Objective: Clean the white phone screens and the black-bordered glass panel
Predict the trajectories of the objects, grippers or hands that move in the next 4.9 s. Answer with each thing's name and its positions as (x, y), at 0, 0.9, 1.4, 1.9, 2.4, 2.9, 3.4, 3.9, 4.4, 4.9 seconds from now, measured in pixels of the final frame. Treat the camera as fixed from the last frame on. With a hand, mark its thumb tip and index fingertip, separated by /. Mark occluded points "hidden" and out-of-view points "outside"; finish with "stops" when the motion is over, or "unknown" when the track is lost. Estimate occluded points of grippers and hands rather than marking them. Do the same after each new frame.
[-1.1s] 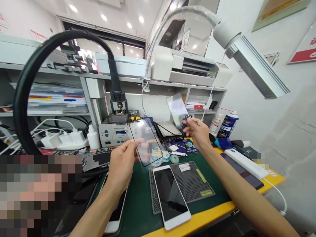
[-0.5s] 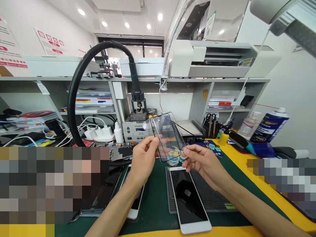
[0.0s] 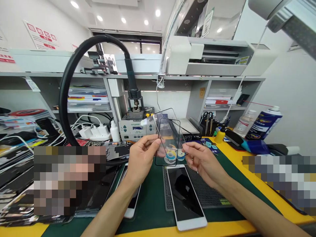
black-bordered glass panel: (168, 142) (173, 148) (199, 147) (208, 169) (211, 176) stops
clear screen protector sheet: (167, 130) (168, 136) (160, 137) (166, 142) (174, 147) (177, 149) (177, 150) (175, 152) (178, 149) (177, 150)
left hand: (162, 139)/(161, 139) (167, 143)/(166, 143) (159, 140)/(158, 139) (164, 145)/(163, 143) (172, 151)/(173, 148) (174, 154)/(178, 152) (176, 153)/(177, 154) (176, 153)/(178, 156) (171, 147)/(172, 145) (172, 148)/(174, 146)
right hand: (183, 145)/(184, 148) (185, 146)/(183, 149) (199, 136)/(203, 136) (205, 163)/(203, 159) (193, 148)/(185, 148) (186, 153)/(179, 153) (185, 153)/(179, 148) stops

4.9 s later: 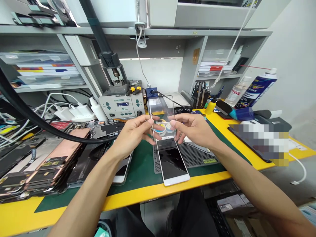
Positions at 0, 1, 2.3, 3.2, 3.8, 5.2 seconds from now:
clear screen protector sheet: (163, 122) (163, 119) (169, 128) (170, 127) (155, 115) (144, 112)
left hand: (156, 119)/(160, 118) (154, 117)/(161, 118) (163, 126)/(167, 128) (164, 127)/(167, 133) (149, 114)/(152, 119) (140, 108)/(140, 109)
right hand: (170, 123)/(166, 121) (173, 122)/(169, 123) (181, 115)/(178, 118) (183, 114)/(183, 123) (175, 129)/(167, 126) (170, 130)/(169, 129)

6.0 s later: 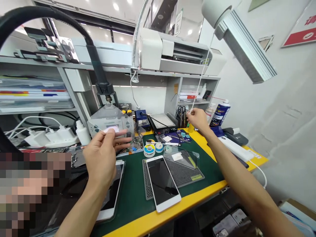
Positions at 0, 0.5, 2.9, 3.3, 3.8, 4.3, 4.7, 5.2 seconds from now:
clear screen protector sheet: (113, 128) (113, 128) hidden (121, 129) (124, 131) (128, 133) stops
right hand: (186, 115)/(187, 117) (177, 118)/(180, 117) (179, 122)/(180, 122) stops

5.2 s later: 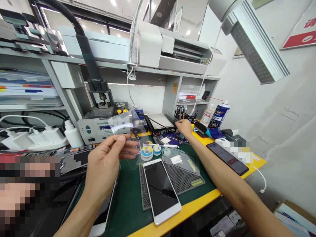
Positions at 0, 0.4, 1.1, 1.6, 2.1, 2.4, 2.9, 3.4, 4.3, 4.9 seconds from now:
black-bordered glass panel: (180, 161) (180, 161) (180, 161) (180, 161) (180, 161) (181, 160) (192, 143) (162, 131) (173, 130) (172, 130)
clear screen protector sheet: (126, 136) (129, 137) (133, 137) (134, 138) (141, 138) (146, 149) (158, 171) (168, 173) (187, 167) (187, 167)
left hand: (127, 136)/(130, 139) (128, 136)/(131, 140) (129, 136)/(130, 139) (130, 136)/(131, 139) (133, 139)/(133, 140) (144, 147)/(141, 145) (153, 157)/(148, 161) (152, 155)/(150, 150) (177, 182)/(153, 166) (171, 218)/(151, 178)
right hand: (175, 124)/(177, 123) (175, 123)/(178, 122) (177, 121)/(179, 121) (175, 123)/(177, 123) (179, 124)/(180, 127) (187, 162)/(183, 147) (197, 143)/(195, 141) (172, 132)/(173, 131) (176, 131)/(178, 129) (176, 131)/(176, 128)

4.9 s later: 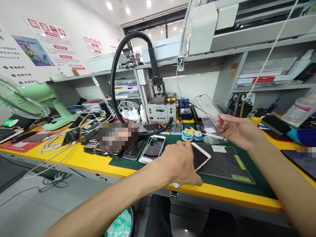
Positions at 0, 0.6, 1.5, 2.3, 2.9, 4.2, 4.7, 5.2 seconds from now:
black-bordered glass panel: (212, 114) (207, 116) (207, 116) (201, 118) (209, 112) (200, 117) (203, 115) (197, 114)
clear screen protector sheet: (213, 135) (213, 135) (213, 135) (213, 135) (199, 133) (191, 147) stops
large white phone screen: (193, 162) (130, 153) (110, 144) (116, 138) (119, 135) stops
white phone with rounded corners: (153, 149) (153, 149) (153, 149) (153, 149) (153, 149) (158, 146) (161, 144) (152, 141)
left hand: (197, 179)/(187, 150) (138, 154)/(129, 145) (123, 144)/(111, 137) (154, 127)/(150, 129) (192, 129)/(188, 127) (162, 149)/(157, 137) (178, 130)/(172, 126) (192, 117)/(192, 120)
right hand: (220, 118)/(220, 115) (216, 120)/(215, 118) (214, 120)/(215, 119) (205, 122)/(207, 122) (212, 118)/(214, 118) (210, 123)/(210, 119) (208, 122)/(208, 119) (208, 123)/(202, 122)

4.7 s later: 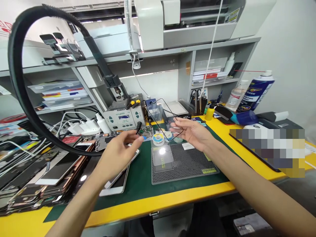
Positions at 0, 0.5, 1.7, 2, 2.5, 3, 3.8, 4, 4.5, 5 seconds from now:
black-bordered glass panel: (165, 120) (157, 122) (160, 125) (165, 127) (165, 127) (165, 129) (171, 123) (173, 116) (172, 117) (174, 115)
white phone with rounded corners: (121, 167) (107, 168) stops
thin clear backing film: hidden hidden hidden hidden hidden hidden (143, 125) (122, 123) (114, 146) hidden
left hand: (144, 140)/(138, 134) (155, 123)/(157, 125) (153, 127)/(158, 128) (155, 127)/(158, 133) (158, 129)/(159, 128) (161, 129)/(160, 132) (142, 124)/(143, 123) (120, 123)/(120, 121) (107, 137)/(105, 137) (145, 146)/(138, 137)
right hand: (174, 123)/(174, 120) (173, 126)/(167, 125) (171, 126)/(171, 129) (166, 132)/(168, 135) (169, 127)/(168, 131) (170, 127)/(172, 127) (178, 121)/(178, 122) (182, 119)/(180, 119) (181, 119)/(180, 118) (181, 118)/(182, 117)

